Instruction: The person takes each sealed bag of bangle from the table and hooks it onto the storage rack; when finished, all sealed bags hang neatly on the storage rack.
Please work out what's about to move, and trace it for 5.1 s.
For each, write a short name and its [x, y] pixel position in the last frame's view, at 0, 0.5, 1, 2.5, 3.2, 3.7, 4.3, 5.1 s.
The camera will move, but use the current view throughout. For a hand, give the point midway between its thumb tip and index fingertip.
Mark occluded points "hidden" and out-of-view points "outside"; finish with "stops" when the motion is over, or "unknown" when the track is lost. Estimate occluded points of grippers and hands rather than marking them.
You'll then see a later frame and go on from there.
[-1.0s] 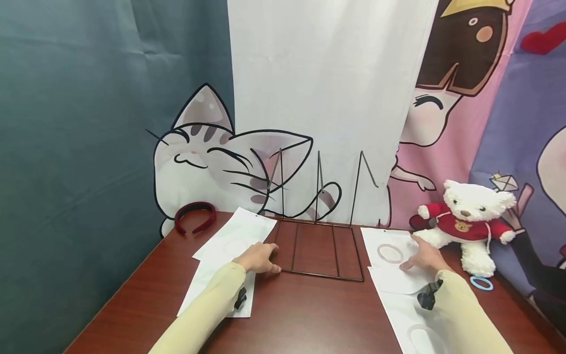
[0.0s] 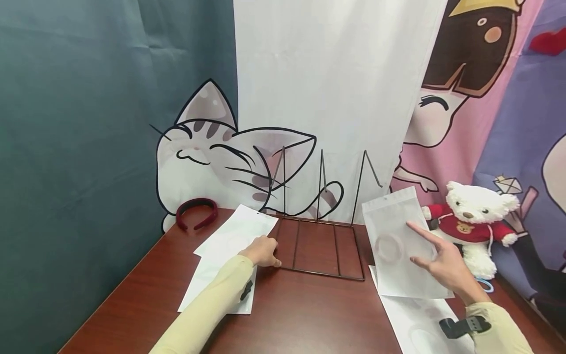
translucent sealed bag with bangle: [402, 246] [402, 248] [402, 245] [372, 193] [366, 192] stops
translucent sealed bag with bangle: [417, 319] [417, 319] [417, 319] [417, 319] [417, 319] [417, 319] [411, 314] [383, 279]
right hand: [410, 243] [421, 253] [417, 248] [385, 197] [405, 246] [418, 280] [401, 282] [388, 240]

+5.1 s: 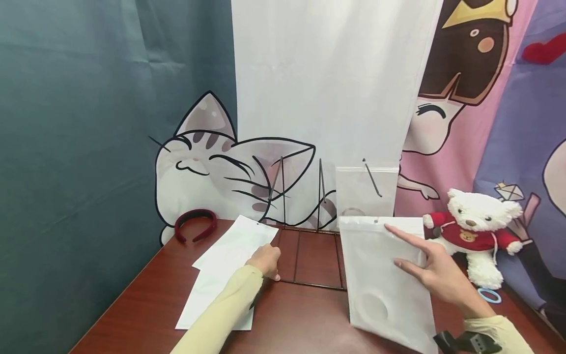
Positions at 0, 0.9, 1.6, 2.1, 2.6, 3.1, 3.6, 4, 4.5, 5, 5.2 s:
translucent sealed bag with bangle: [386, 280] [379, 247] [371, 226] [370, 209] stops
translucent sealed bag with bangle: [235, 244] [235, 244] [235, 244] [235, 244] [235, 244] [235, 244] [235, 244] [235, 244] [235, 244] [246, 246] [245, 242]
left hand: [275, 275] [275, 276] [275, 276] [276, 276] [276, 276] [275, 275] [276, 276] [274, 273] [243, 240] [234, 238] [231, 239]
right hand: [390, 247] [390, 218] [378, 198] [379, 213] [379, 257] [354, 278] stops

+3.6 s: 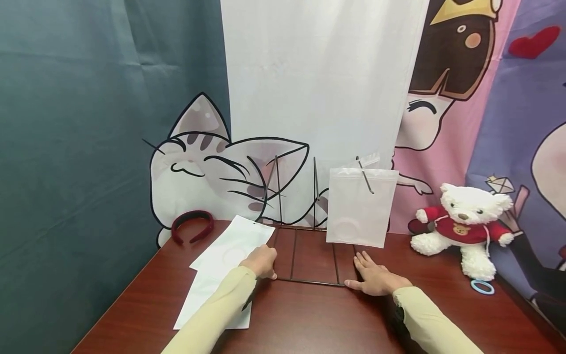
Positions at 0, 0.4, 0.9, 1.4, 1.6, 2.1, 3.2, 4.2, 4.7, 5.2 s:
translucent sealed bag with bangle: [233, 244] [233, 244] [233, 244] [242, 245] [240, 241] [238, 239] [296, 247] [307, 239] [309, 235] [308, 218]
left hand: [272, 274] [271, 271] [239, 240] [230, 238] [227, 239] [227, 230] [278, 235] [293, 229] [294, 223] [295, 207]

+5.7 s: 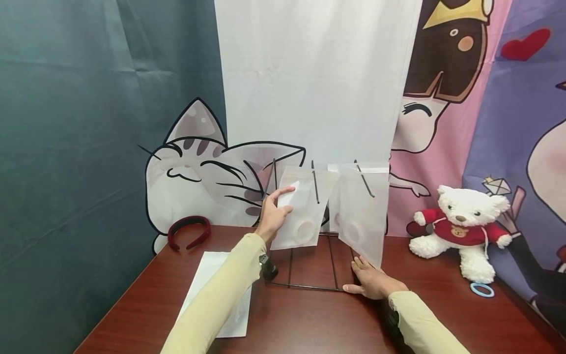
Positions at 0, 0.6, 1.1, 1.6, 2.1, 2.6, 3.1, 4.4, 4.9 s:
translucent sealed bag with bangle: [203, 277] [203, 277] [203, 277] [203, 277] [203, 277] [220, 290] [235, 283] [251, 234] [255, 224]
left hand: [292, 199] [289, 202] [249, 219] [211, 246] [213, 257] [215, 251] [229, 236] [235, 199] [243, 187]

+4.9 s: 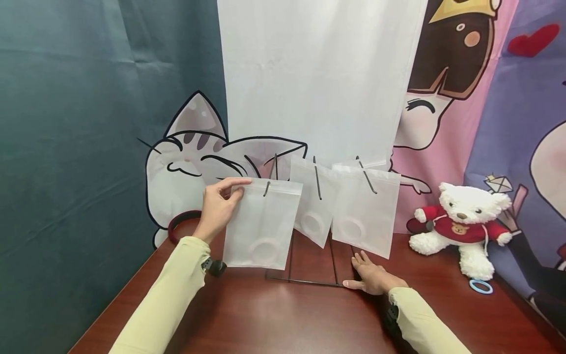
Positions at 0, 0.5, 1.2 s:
translucent sealed bag with bangle: [261, 223] [262, 201] [264, 197]
left hand: [245, 184] [249, 170] [253, 168]

